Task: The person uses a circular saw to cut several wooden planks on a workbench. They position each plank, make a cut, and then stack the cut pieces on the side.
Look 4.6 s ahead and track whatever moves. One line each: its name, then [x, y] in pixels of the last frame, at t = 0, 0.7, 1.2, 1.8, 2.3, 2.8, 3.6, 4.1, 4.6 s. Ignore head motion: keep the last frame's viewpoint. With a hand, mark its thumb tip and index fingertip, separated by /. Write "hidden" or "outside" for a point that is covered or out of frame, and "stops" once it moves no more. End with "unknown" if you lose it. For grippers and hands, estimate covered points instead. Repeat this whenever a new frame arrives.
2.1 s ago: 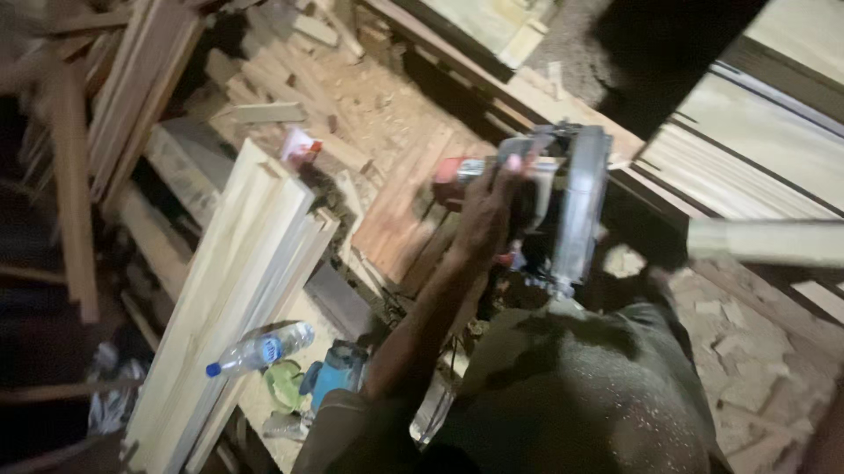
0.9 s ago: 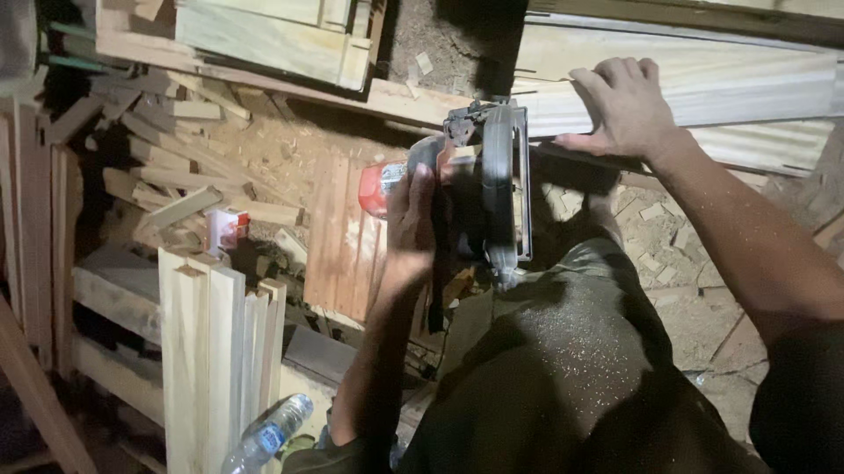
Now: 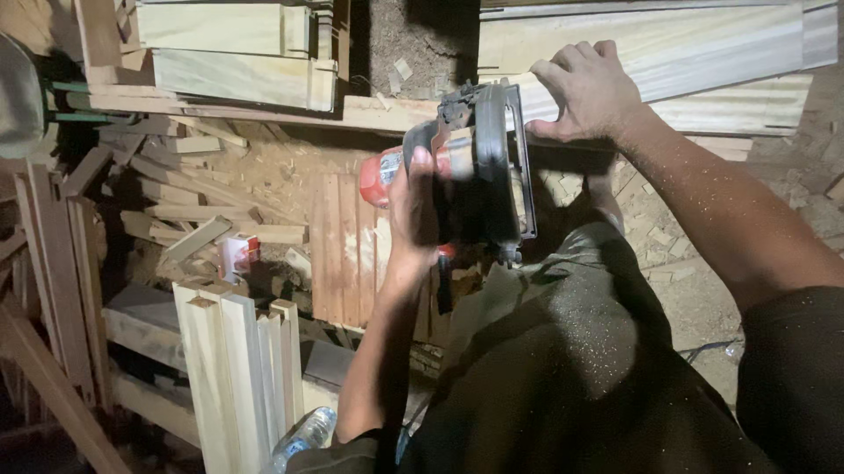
red and grey circular saw: [462, 167] [461, 157] [459, 149] [458, 139] [458, 131] [458, 117] [458, 105] [445, 106] [387, 172]
pale wooden plank: [673, 65] [672, 64] [673, 62] [675, 62] [676, 65] [679, 64] [678, 69] [670, 77] [653, 79]
left hand: [416, 153]/[448, 155] [413, 146]/[445, 135] [411, 133]/[442, 110] [409, 118]/[443, 102] [407, 108]/[440, 94] [406, 90]/[432, 115] [407, 68]/[440, 91] [384, 66]/[416, 96] [317, 172]/[358, 160]
right hand: [532, 134]/[542, 72] [534, 132]/[541, 70] [533, 133]/[543, 72] [534, 134]/[545, 74] [532, 136]/[544, 75] [532, 140]/[544, 75] [534, 138]/[545, 75] [536, 138]/[542, 79] [510, 170]/[498, 126]

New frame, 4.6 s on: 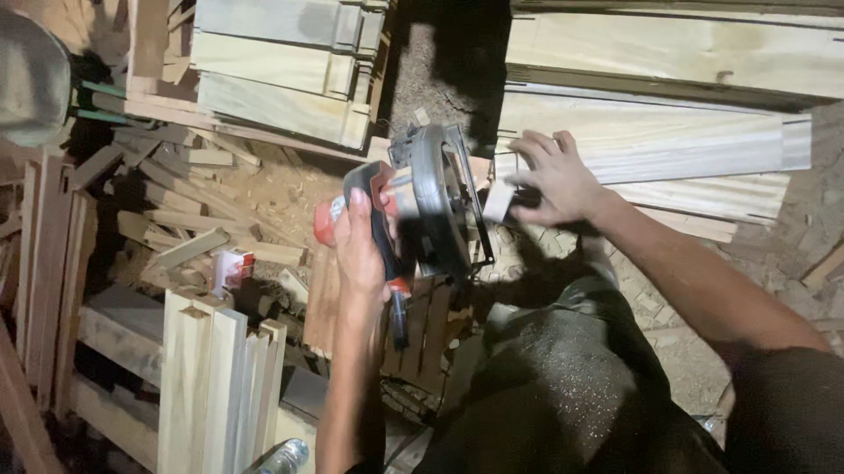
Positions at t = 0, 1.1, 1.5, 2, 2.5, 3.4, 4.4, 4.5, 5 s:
red and grey circular saw: [411, 204] [428, 237] [466, 227] [471, 217] [474, 215] [475, 206] [474, 193] [474, 191] [473, 184]
left hand: [351, 196]/[386, 191] [383, 232]/[418, 227] [424, 211]/[445, 210] [434, 203]/[450, 195] [437, 197]/[456, 190] [434, 191]/[457, 186] [430, 175]/[450, 197] [430, 174]/[452, 191] [430, 164]/[452, 184]
right hand: [518, 218]/[511, 177] [540, 202]/[543, 140] stops

